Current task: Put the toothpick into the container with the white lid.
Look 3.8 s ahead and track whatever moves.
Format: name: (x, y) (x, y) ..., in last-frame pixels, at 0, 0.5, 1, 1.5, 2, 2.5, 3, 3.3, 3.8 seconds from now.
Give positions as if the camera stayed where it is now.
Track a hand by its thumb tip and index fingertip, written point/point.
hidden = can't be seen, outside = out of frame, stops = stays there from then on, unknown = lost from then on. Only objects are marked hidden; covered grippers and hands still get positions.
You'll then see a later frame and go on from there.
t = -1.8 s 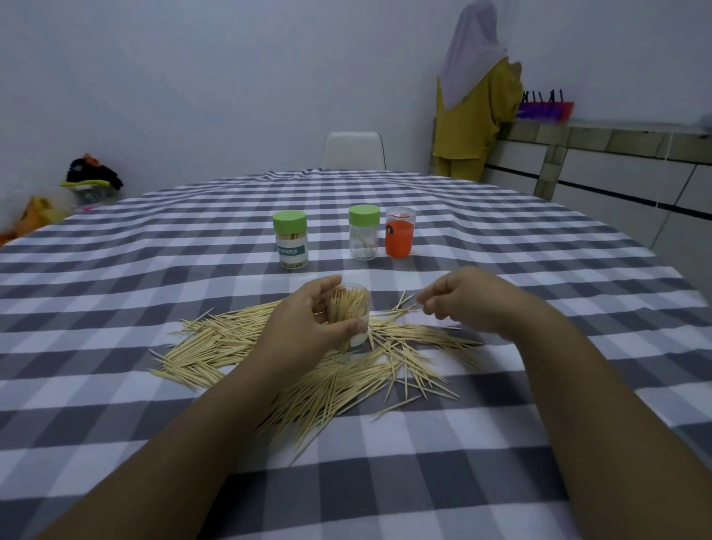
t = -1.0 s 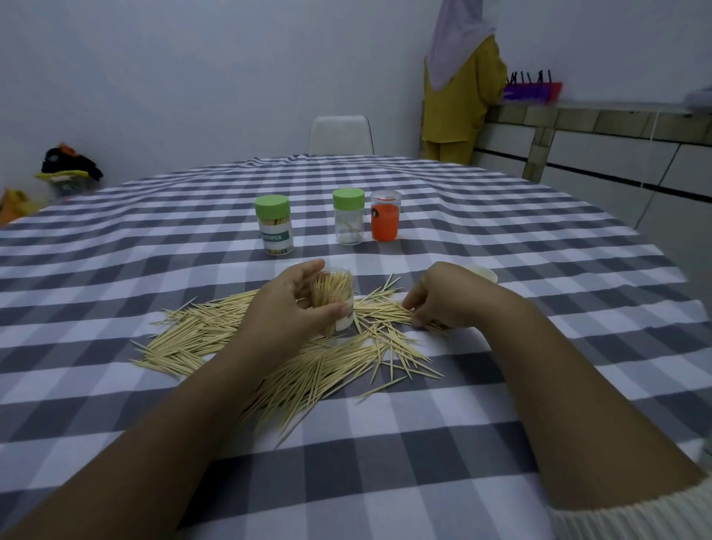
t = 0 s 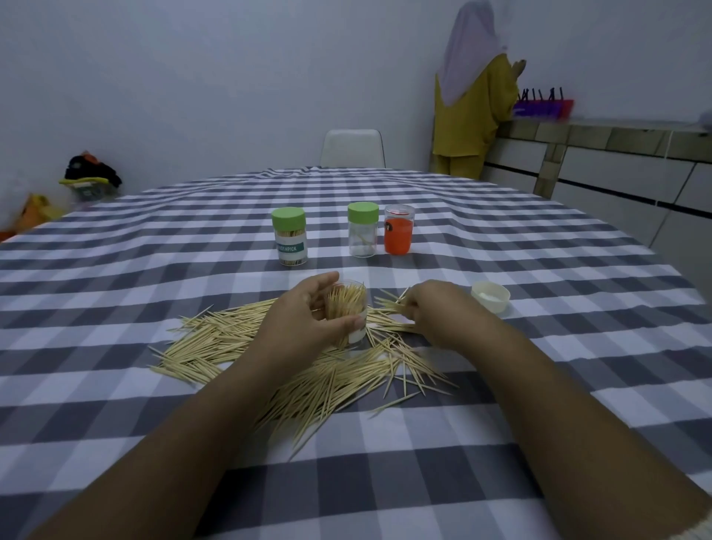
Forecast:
small bunch of toothpicks: (396, 304) (394, 258) (375, 268) (347, 297) hidden hidden hidden hidden hidden
right hand: (408, 326)/(408, 319) (390, 252)/(378, 256) (369, 259)/(357, 261) (361, 265)/(349, 256) (363, 262)/(338, 267) (350, 287)/(345, 284) (387, 261)/(370, 267) (443, 320)/(439, 321) (423, 320)/(409, 327)

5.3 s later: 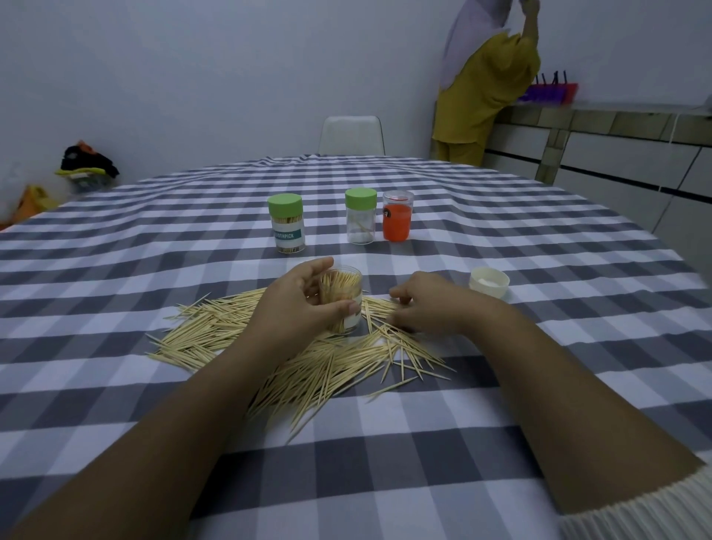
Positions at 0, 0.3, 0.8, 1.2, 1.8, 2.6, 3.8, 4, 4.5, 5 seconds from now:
small bunch of toothpicks: (386, 305) (385, 303) (411, 269) (409, 232) (363, 276) (353, 281) hidden hidden hidden hidden
small bunch of toothpicks: hidden hidden hidden hidden hidden hidden (394, 305) (378, 301) stops
left hand: (360, 303)/(334, 250) (360, 304)/(333, 249) (361, 305)/(335, 250) (370, 309)/(345, 254) (371, 309)/(344, 252) (344, 307)/(345, 256) (350, 303)/(327, 251) stops
right hand: (386, 315)/(393, 315) (397, 312)/(395, 300) (408, 265)/(397, 273) (411, 221)/(395, 223) (369, 244)/(360, 242) (323, 278)/(330, 258) (432, 309)/(415, 314) (395, 306)/(377, 300) (374, 310)/(362, 294) (393, 321)/(391, 299)

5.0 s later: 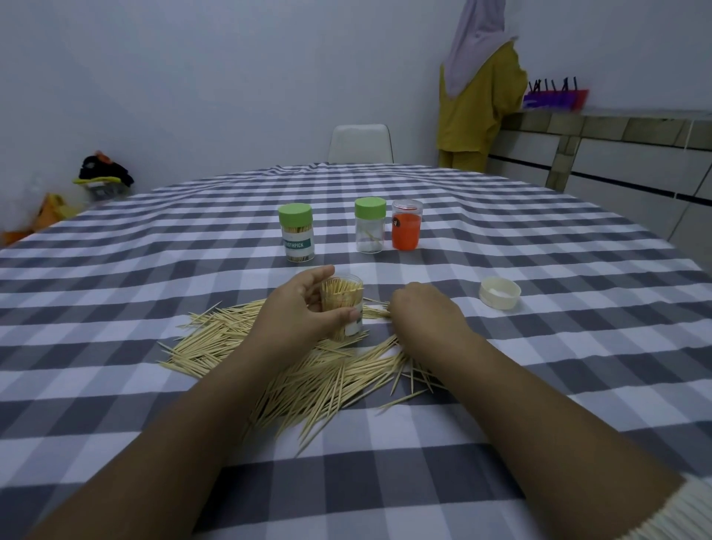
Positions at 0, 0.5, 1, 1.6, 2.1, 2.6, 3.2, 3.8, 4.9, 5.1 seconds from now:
open clear toothpick container: (344, 307) (361, 313) (358, 314) (355, 312) (356, 313) (361, 314) (358, 315) (354, 312) (346, 309) (347, 310)
small bunch of toothpicks: (383, 311) (410, 258) (370, 287) hidden hidden hidden hidden hidden hidden hidden
left hand: (360, 312)/(335, 259) (378, 323)/(354, 266) (378, 322)/(350, 264) (375, 318)/(347, 263) (375, 322)/(351, 267) (379, 325)/(355, 267) (375, 323)/(351, 265) (369, 319)/(347, 263) (362, 314)/(338, 262) (363, 312)/(339, 260)
right hand: (402, 332)/(400, 309) (409, 246)/(393, 246) (385, 254)/(371, 246) (369, 297)/(362, 245) (359, 281)/(351, 266) (369, 262)/(365, 247) (365, 273)/(358, 282) (461, 342)/(420, 309) (389, 318)/(401, 293) (381, 320)/(400, 303)

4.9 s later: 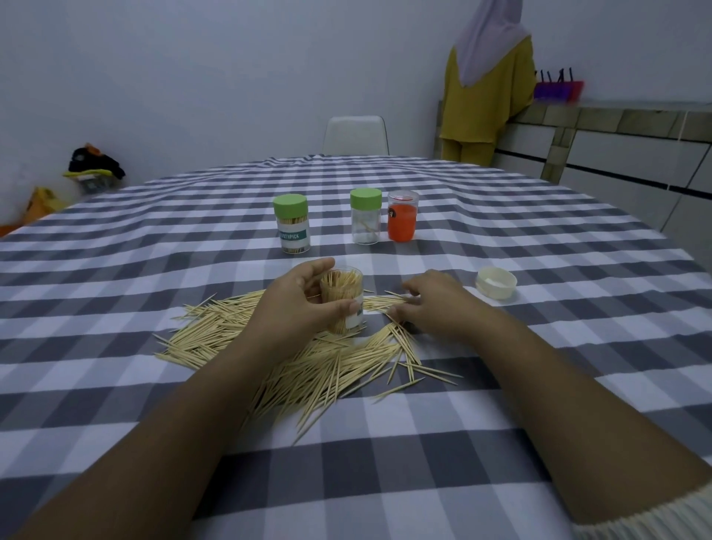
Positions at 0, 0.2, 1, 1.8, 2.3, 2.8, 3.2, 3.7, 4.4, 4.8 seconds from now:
open clear toothpick container: (343, 299) (343, 300) (343, 299) (342, 298) (344, 300) (361, 306) (360, 306) (356, 305) (351, 308) (351, 308)
small bunch of toothpicks: (386, 302) (387, 301) (380, 318) (377, 316) (403, 273) (412, 230) (374, 274) (357, 283) hidden hidden
left hand: (358, 304)/(334, 252) (359, 303)/(335, 251) (359, 303)/(334, 252) (359, 303)/(332, 251) (360, 304)/(336, 252) (377, 314)/(353, 257) (376, 316)/(352, 259) (373, 313)/(349, 256) (351, 312)/(353, 268) (351, 310)/(354, 273)
right hand: (385, 308)/(397, 284) (377, 310)/(396, 293) (373, 328)/(370, 317) (395, 324)/(385, 308) (396, 272)/(388, 280) (414, 219)/(404, 212) (382, 242)/(374, 234) (374, 242)/(363, 228) (333, 280)/(323, 250) (332, 272)/(311, 237)

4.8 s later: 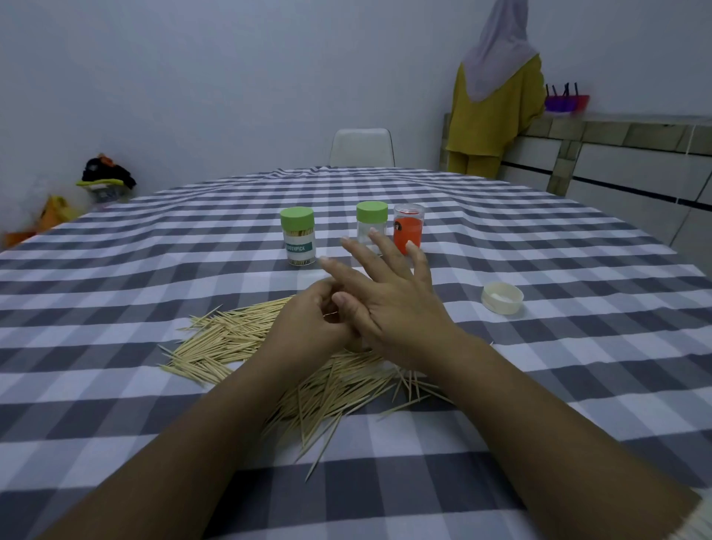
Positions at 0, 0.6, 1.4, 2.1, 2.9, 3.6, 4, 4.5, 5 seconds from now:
open clear toothpick container: (356, 322) (358, 318) (333, 308) (333, 308) (354, 316) (365, 318) (360, 316) stops
small bunch of toothpicks: hidden hidden (344, 358) (339, 356) (405, 265) (430, 232) (403, 243) (363, 295) hidden
left hand: (356, 324)/(359, 286) (377, 324)/(354, 268) (349, 311)/(325, 265) (348, 310)/(323, 264) (372, 322)/(347, 270) (380, 326)/(355, 271) (377, 324)/(350, 270) (377, 325)/(350, 270) (373, 321)/(346, 268)
right hand: (338, 287)/(317, 250) (368, 276)/(351, 271) (350, 363)/(327, 333) (343, 356)/(318, 343) (399, 265)/(388, 270) (423, 234)/(406, 226) (392, 252)/(375, 255) (386, 259)/(365, 266) (385, 263)/(375, 259)

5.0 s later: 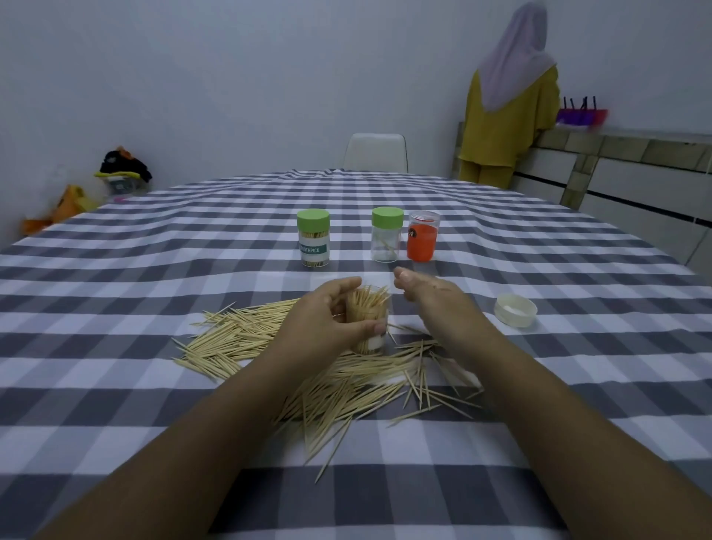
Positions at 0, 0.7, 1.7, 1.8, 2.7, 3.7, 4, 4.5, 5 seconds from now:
open clear toothpick container: (368, 321) (344, 310) (362, 319) (370, 322) (377, 326) (361, 318) stops
small bunch of toothpicks: hidden (353, 358) (420, 278) (429, 271) (376, 302) hidden hidden hidden hidden
left hand: (386, 327)/(361, 272) (362, 313)/(337, 266) (381, 323)/(358, 271) (387, 329)/(364, 273) (394, 337)/(371, 279) (380, 324)/(353, 271) (371, 319)/(343, 269) (373, 321)/(348, 270) (381, 323)/(349, 270)
right hand: (401, 269)/(390, 264) (359, 362)/(338, 330) (410, 274)/(400, 280) (425, 260)/(412, 263) (388, 279)/(371, 267) (409, 288)/(393, 279) (412, 349)/(395, 324) (416, 350)/(397, 345) (416, 350)/(408, 343)

